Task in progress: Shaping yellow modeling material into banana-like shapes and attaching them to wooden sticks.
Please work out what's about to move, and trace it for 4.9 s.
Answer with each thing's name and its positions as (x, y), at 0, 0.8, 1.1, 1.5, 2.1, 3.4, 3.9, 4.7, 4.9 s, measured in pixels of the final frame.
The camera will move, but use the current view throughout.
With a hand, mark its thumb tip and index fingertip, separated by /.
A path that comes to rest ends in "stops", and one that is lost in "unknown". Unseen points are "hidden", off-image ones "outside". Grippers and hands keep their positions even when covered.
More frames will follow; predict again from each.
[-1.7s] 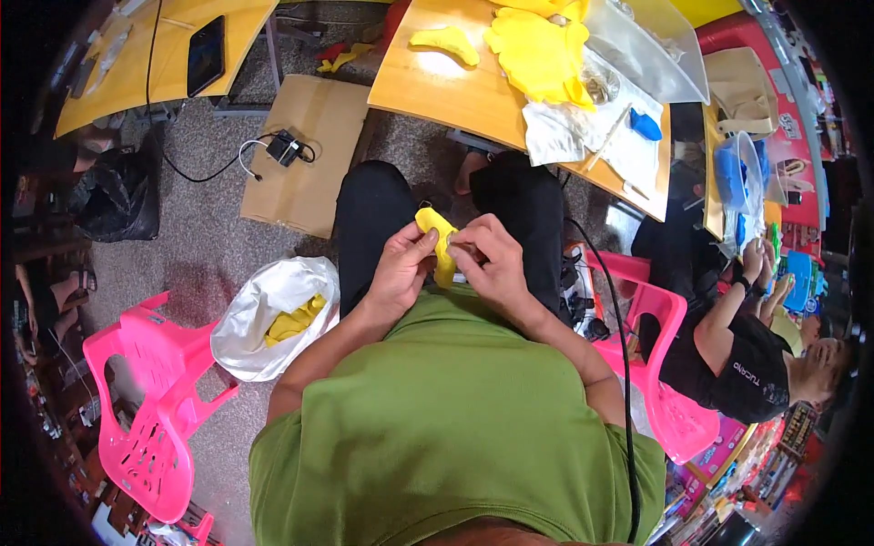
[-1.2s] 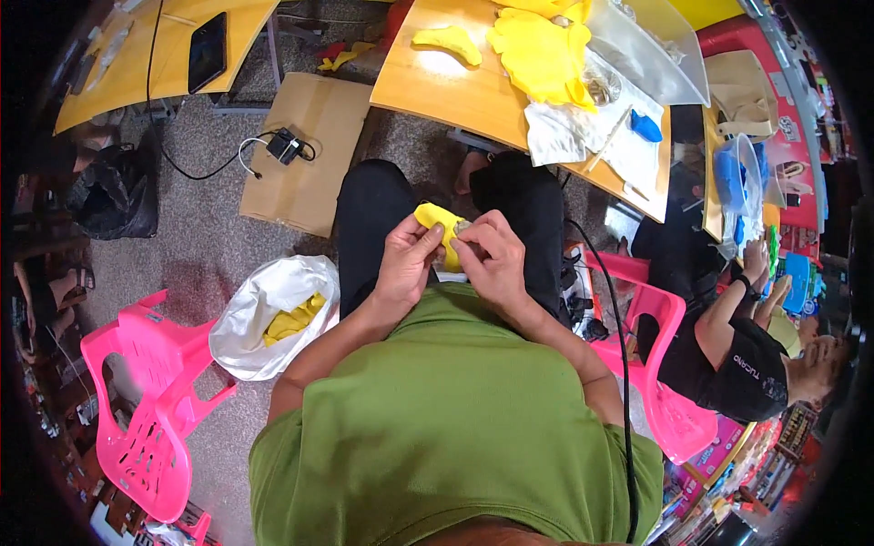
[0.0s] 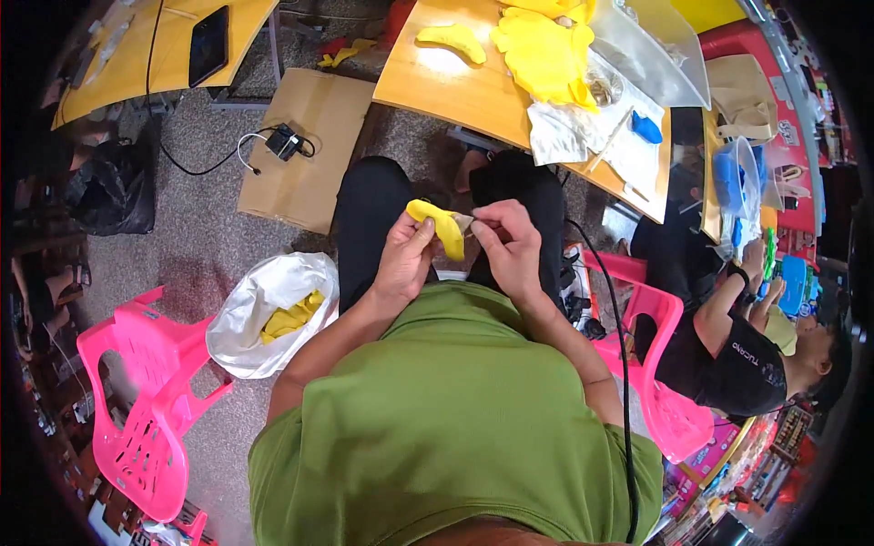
stuffed yellow banana-shaped piece: (442, 224) (446, 230) (446, 229) (450, 231) (446, 229) (446, 231) (452, 249) (455, 230) (500, 225)
left hand: (429, 218)/(439, 209) (435, 218)/(455, 212) (440, 222)/(452, 207) (449, 229)/(459, 221) (451, 230)/(454, 216) (451, 223)/(453, 219) (452, 228)/(451, 235) (447, 240)/(446, 217) (455, 261)/(456, 214)
right hand: (479, 227)/(482, 218) (457, 230)/(458, 221) (459, 228)/(461, 221) (463, 226)/(467, 222) (457, 223)/(457, 216) (462, 231)/(461, 222) (459, 237)/(464, 236) (466, 238)/(461, 228) (490, 231)/(486, 225)

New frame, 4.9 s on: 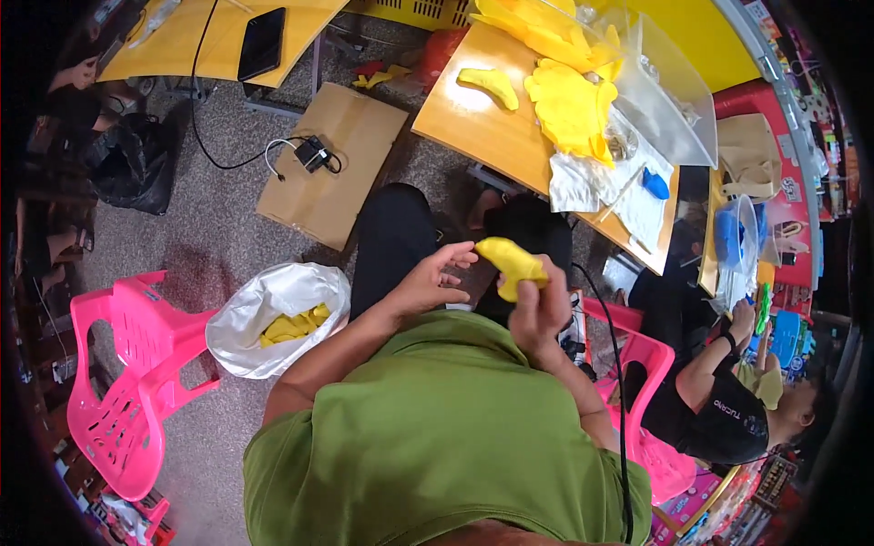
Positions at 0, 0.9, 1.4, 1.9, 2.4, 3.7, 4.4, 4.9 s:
stuffed yellow banana-shaped piece: (515, 262) (466, 265) (468, 263) (468, 262) (478, 262) (477, 268) (482, 264) (474, 263)
left hand: (467, 292)/(473, 248) (454, 264)/(459, 251) (458, 269)/(459, 265) (451, 261)/(460, 263) (453, 287)/(456, 244) (440, 267)/(440, 265) (435, 252)/(440, 255) (432, 250)/(436, 255)
right hand: (506, 267)/(502, 261) (476, 281)/(473, 276) (476, 282)/(476, 276) (480, 277)/(479, 276) (496, 269)/(484, 266) (493, 282)/(489, 272) (500, 275)/(491, 265) (490, 278)/(486, 271)

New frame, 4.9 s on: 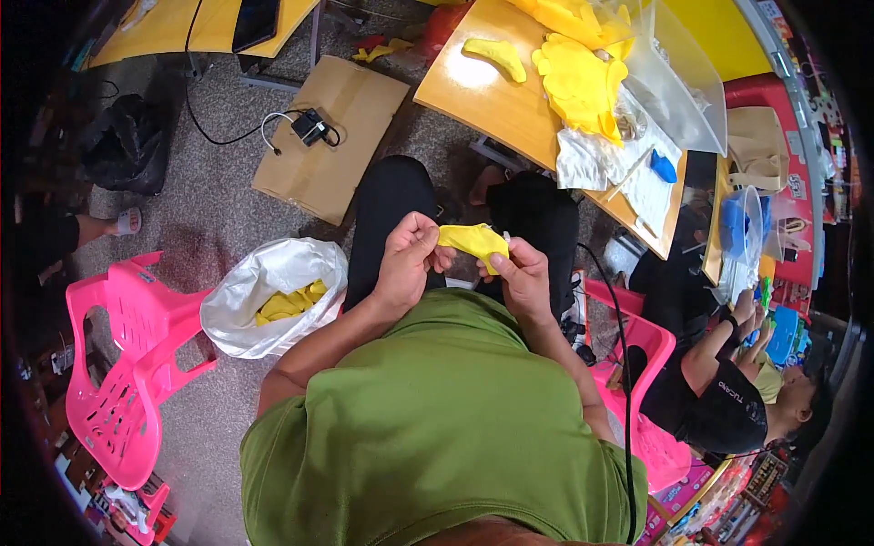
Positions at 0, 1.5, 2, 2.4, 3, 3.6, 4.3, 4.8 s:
stuffed yellow banana-shaped piece: (477, 240) (470, 250) (494, 85) (483, 70) stops
flat yellow banana-shaped piece: hidden hidden hidden hidden hidden (536, 180) (498, 209) (485, 229)
left hand: (433, 226)/(437, 231) (458, 240)/(456, 244) (489, 77)/(487, 72) (501, 122)/(508, 106) (510, 165)/(514, 160) (516, 178)/(515, 170) (483, 219)/(486, 211) (486, 222)/(495, 213)
right hand: (493, 257)/(489, 249) (476, 261)/(481, 246) (589, 145)/(586, 145) (576, 79)/(586, 83) (560, 75)/(570, 83) (535, 164)/(540, 174) (491, 235)/(502, 234) (480, 253)/(489, 248)

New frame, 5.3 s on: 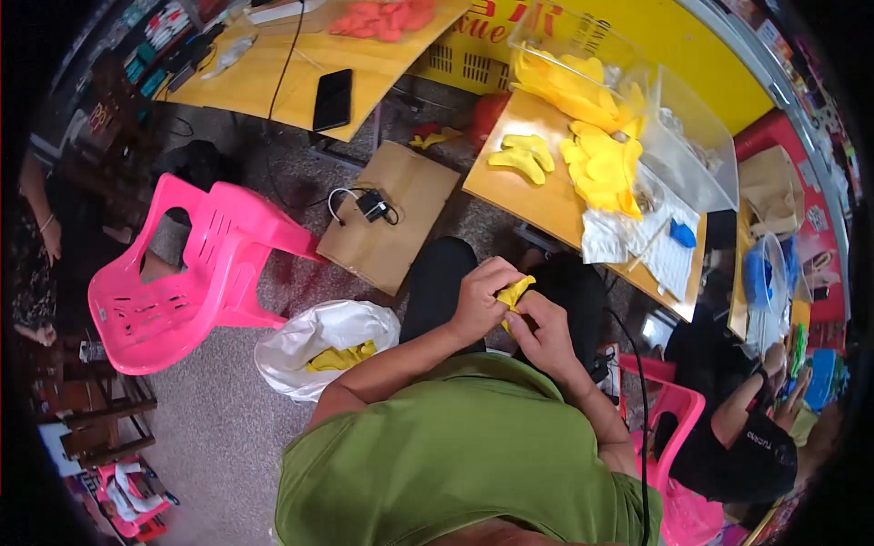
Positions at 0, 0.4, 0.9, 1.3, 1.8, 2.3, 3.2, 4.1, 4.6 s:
flat yellow banana-shaped piece: (513, 292) (500, 298) (490, 299) (496, 304) (494, 337) (493, 309) (492, 314) (495, 317) (479, 333)
left hand: (515, 292)/(521, 279) (503, 304)/(499, 294) (492, 310)/(488, 300) (499, 315)/(502, 306) (492, 355)/(495, 347) (490, 313)/(493, 314) (492, 314)/(495, 315) (492, 317)/(496, 321) (484, 349)/(492, 346)
right hand: (506, 319)/(515, 314) (510, 303)/(518, 304) (498, 319)/(505, 312) (509, 309)/(513, 306) (506, 323)/(507, 322) (501, 314)/(508, 310) (503, 308)/(508, 308) (505, 307)/(503, 308) (489, 319)/(492, 319)

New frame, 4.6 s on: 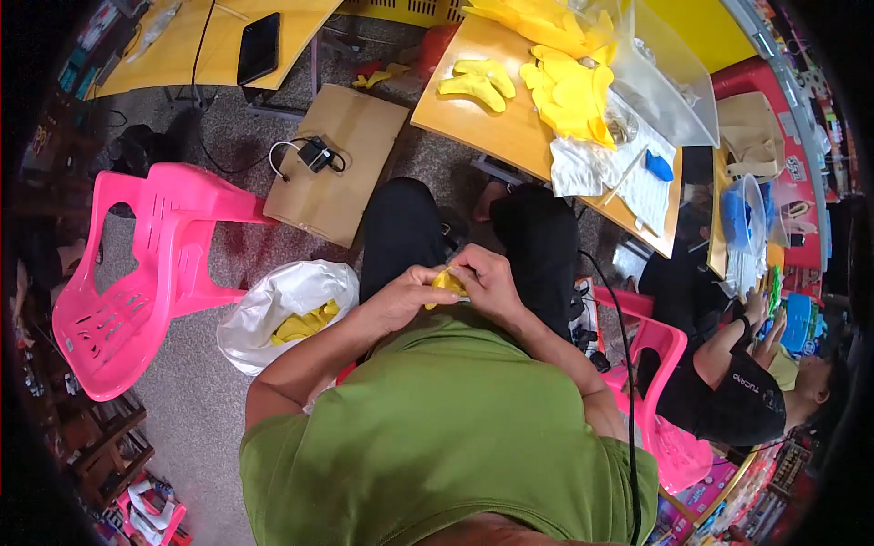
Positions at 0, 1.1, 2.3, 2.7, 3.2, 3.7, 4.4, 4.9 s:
flat yellow banana-shaped piece: (445, 284) (447, 276) (444, 263) (454, 261) (450, 250) (445, 259) (448, 250) (449, 257)
left hand: (452, 301)/(461, 296) (448, 284)/(451, 283) (439, 266)/(432, 261) (401, 246)/(403, 237) (426, 257)/(430, 256) (426, 248)/(421, 240) (441, 252)/(434, 247) (443, 253)/(452, 224)
right hand: (455, 267)/(459, 266) (457, 268)/(458, 265) (457, 266)/(460, 268) (497, 245)/(489, 252) (493, 243)/(487, 248) (458, 260)/(458, 254) (456, 255)/(461, 256) (449, 268)/(454, 262)

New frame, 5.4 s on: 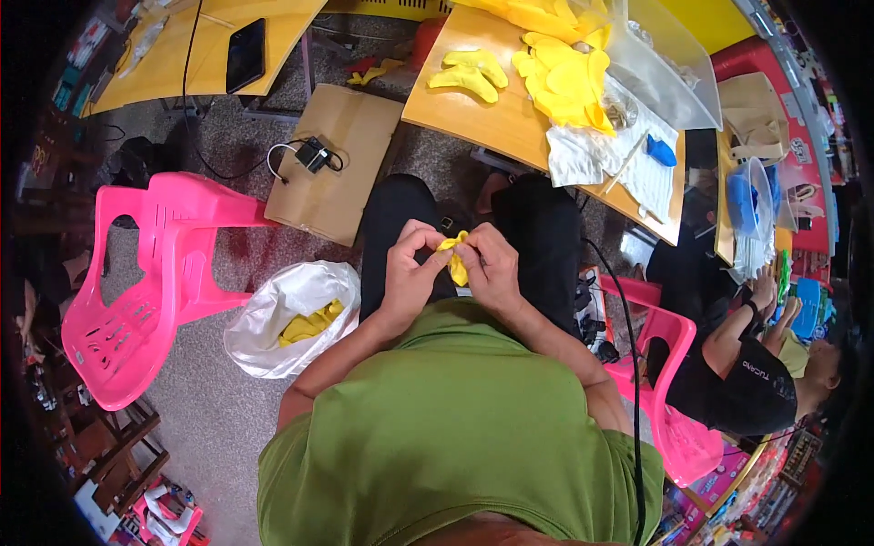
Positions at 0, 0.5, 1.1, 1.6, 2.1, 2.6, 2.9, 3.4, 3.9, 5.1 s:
flat yellow banana-shaped piece: (456, 257) (454, 278) (450, 255) (436, 250) (443, 256) (444, 255) (438, 254) (440, 250) (446, 237) (405, 208)
wooden stick: (625, 162) (625, 162) (625, 162) (625, 162) (625, 162) (625, 162) (625, 162) (625, 162) (625, 162) (536, 199)
left hand: (447, 252)/(444, 248) (454, 272)/(461, 279) (444, 257)/(432, 262) (412, 251)/(403, 253) (439, 262)/(429, 258) (428, 249)/(420, 245) (426, 246)/(417, 243) (422, 243)/(416, 237) (428, 237)/(422, 207) (406, 204)/(396, 177)
right hand: (457, 249)/(466, 249) (455, 248)/(464, 255) (460, 246)/(467, 245) (465, 264)/(465, 269) (452, 256)/(458, 246) (464, 253)/(460, 256) (456, 258)/(453, 249) (453, 251)/(457, 242) (463, 236)/(465, 240) (555, 244)/(551, 242)

